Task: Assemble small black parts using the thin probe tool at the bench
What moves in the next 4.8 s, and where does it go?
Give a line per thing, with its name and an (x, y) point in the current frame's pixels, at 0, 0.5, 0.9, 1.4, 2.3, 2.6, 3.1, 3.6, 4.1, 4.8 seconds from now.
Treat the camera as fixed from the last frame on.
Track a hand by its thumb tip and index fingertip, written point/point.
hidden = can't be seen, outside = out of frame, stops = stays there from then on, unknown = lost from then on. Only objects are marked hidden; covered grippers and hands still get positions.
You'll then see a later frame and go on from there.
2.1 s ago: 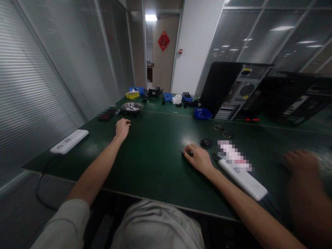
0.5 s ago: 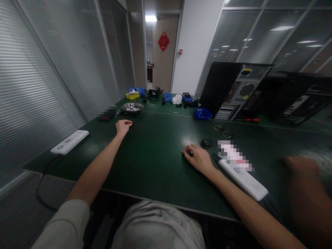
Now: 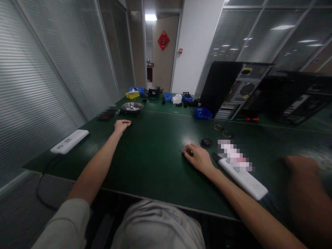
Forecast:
small black part: hidden hidden hidden hidden (145, 128) (176, 155) (176, 155) (176, 151) (172, 150) hidden
left hand: (130, 122)/(128, 122) (131, 123)/(129, 121) (133, 125)/(130, 122) (134, 127)/(132, 123) (147, 129)/(147, 129) (176, 156)/(176, 156) (176, 156)/(178, 155) (173, 153)/(180, 150) (172, 152)/(180, 147) (140, 124)/(139, 122)
right hand: (185, 152)/(186, 153) (185, 152)/(186, 153) (185, 152)/(186, 153) (185, 152)/(186, 153) (183, 154)/(183, 155) (182, 155)/(183, 157) (181, 155)/(180, 157) (181, 153)/(181, 155) (188, 151)/(189, 153) (188, 150)/(188, 153)

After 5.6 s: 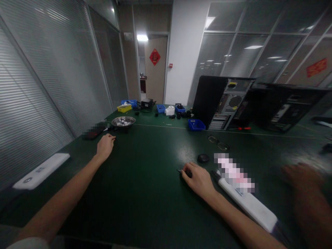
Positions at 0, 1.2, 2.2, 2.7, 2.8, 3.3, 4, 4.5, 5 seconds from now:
thin probe tool with black handle: (186, 172) (173, 174) stops
small black part: hidden hidden (136, 147) (162, 172) (162, 172) (164, 174) (164, 174) (165, 174) (163, 173)
left hand: (116, 140)/(116, 138) (116, 139)/(114, 138) (137, 148)/(138, 146) (161, 173)/(163, 169) (161, 174)/(163, 170) (161, 176)/(166, 173) (162, 176)/(167, 173) (163, 177)/(170, 173) (162, 176)/(169, 169)
right hand: (183, 171)/(185, 173) (171, 173)/(171, 173) (170, 173)/(171, 173) (170, 172)/(171, 173) (170, 173)/(170, 174) (169, 175)/(168, 175) (169, 175)/(169, 175) (169, 174)/(169, 174) (171, 172)/(172, 173)

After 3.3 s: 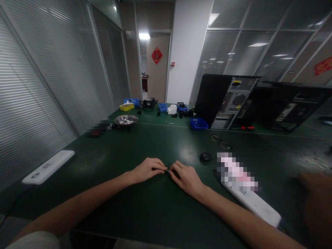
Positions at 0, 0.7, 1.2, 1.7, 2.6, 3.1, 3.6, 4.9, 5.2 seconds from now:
small black part: (167, 172) (167, 171) (168, 172) (166, 170) (124, 138) hidden hidden hidden hidden
left hand: (164, 174)/(169, 171) (165, 173)/(170, 171) (166, 175)/(172, 171) (164, 174)/(172, 166) (126, 138)/(124, 137) (124, 137)/(122, 137) (123, 138)/(120, 137) (163, 171)/(168, 169) (164, 172)/(169, 171)

